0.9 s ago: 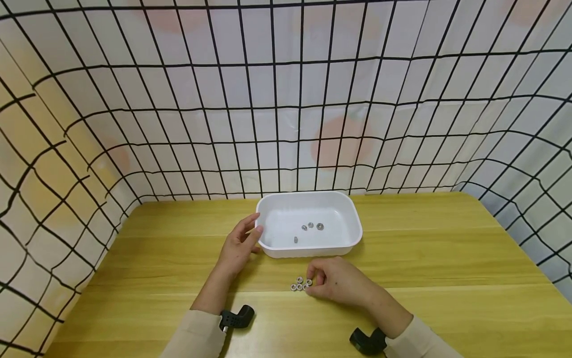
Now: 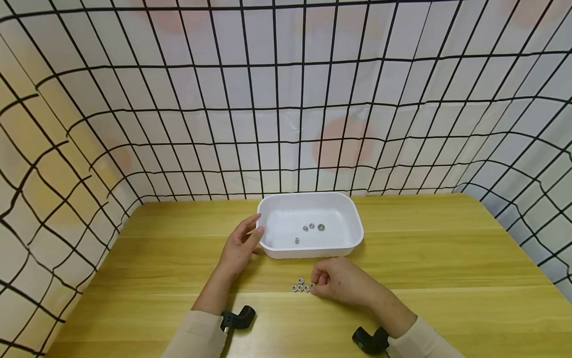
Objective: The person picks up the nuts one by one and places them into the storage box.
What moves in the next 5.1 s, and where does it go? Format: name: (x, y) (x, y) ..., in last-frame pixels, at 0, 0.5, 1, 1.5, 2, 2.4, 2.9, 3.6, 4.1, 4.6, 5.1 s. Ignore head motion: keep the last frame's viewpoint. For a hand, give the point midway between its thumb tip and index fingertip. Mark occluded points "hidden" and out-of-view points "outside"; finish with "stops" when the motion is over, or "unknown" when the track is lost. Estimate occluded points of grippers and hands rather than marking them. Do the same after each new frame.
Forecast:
silver hex nut: (313, 286) (314, 285) (318, 269) (324, 251) (321, 234) (316, 226) (313, 223) (313, 221) (328, 242) stops
right hand: (316, 287) (316, 287) (318, 274) (323, 257) (321, 240) (318, 231) (315, 226) (314, 225) (314, 225) (310, 227) (305, 244)

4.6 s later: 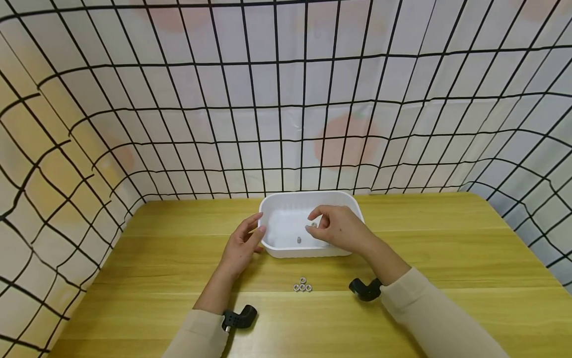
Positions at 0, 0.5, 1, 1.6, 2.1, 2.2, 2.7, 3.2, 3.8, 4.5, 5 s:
silver hex nut: (309, 287) (309, 287) (309, 287) (309, 287) (308, 290) (308, 290) (307, 291) (307, 284) (313, 260) (313, 224) (305, 209)
right hand: (312, 226) (306, 244) (308, 272) (312, 291) (311, 294) (311, 294) (310, 294) (310, 288) (316, 265) (316, 228) (309, 212)

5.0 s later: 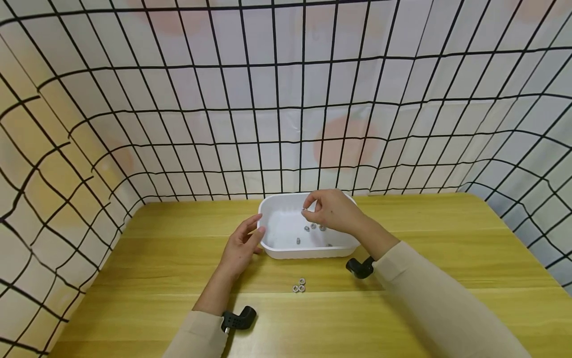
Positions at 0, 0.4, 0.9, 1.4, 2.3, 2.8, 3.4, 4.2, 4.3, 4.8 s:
silver hex nut: (304, 210) (301, 210) (301, 215) (295, 221) stops
right hand: (307, 213) (305, 212) (304, 217) (305, 218) (294, 229) (292, 253) (297, 277) (307, 286) stops

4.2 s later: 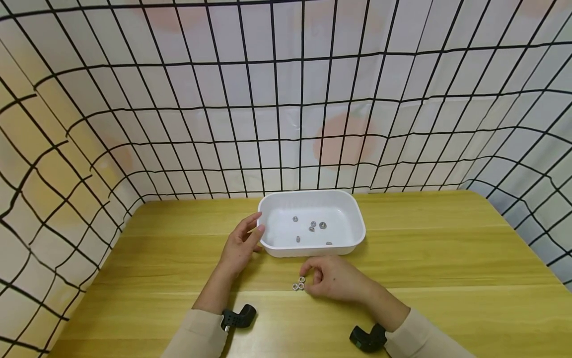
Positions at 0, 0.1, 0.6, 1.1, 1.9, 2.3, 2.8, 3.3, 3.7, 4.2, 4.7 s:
silver hex nut: (302, 279) (302, 279) (305, 284) (305, 282) (305, 273) (312, 259) (318, 239) (316, 225) (312, 218) (307, 215) (303, 214)
right hand: (307, 284) (307, 285) (309, 287) (308, 285) (309, 277) (316, 264) (323, 243) (320, 228) (316, 221) (310, 217) (306, 216)

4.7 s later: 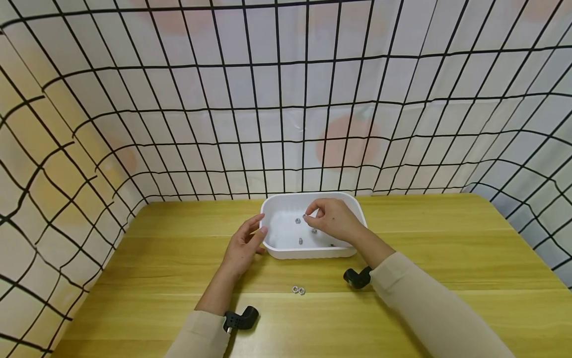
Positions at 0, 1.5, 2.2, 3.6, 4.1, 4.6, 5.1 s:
silver hex nut: (306, 216) (307, 244) stops
silver hex nut: (302, 290) (302, 290) (302, 290) (302, 290) (302, 290) (302, 292) (308, 272)
right hand: (309, 218) (306, 215) (300, 228) (301, 282) (304, 291) (304, 296) (312, 275)

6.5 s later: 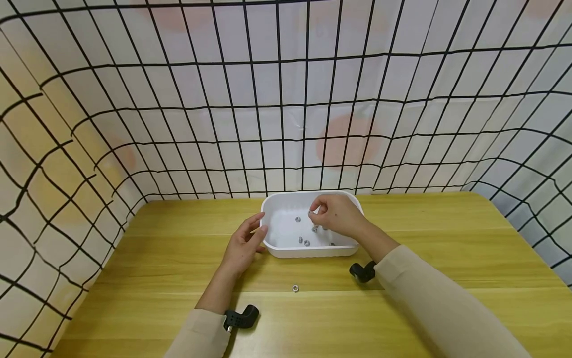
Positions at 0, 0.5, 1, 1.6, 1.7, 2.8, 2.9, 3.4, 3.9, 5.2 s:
silver hex nut: (310, 213) (307, 212) (306, 214) hidden hidden hidden (310, 224) stops
right hand: (314, 215) (310, 215) (308, 217) (305, 217) (305, 216) (294, 248) (294, 254) (298, 275) (301, 286) (300, 291)

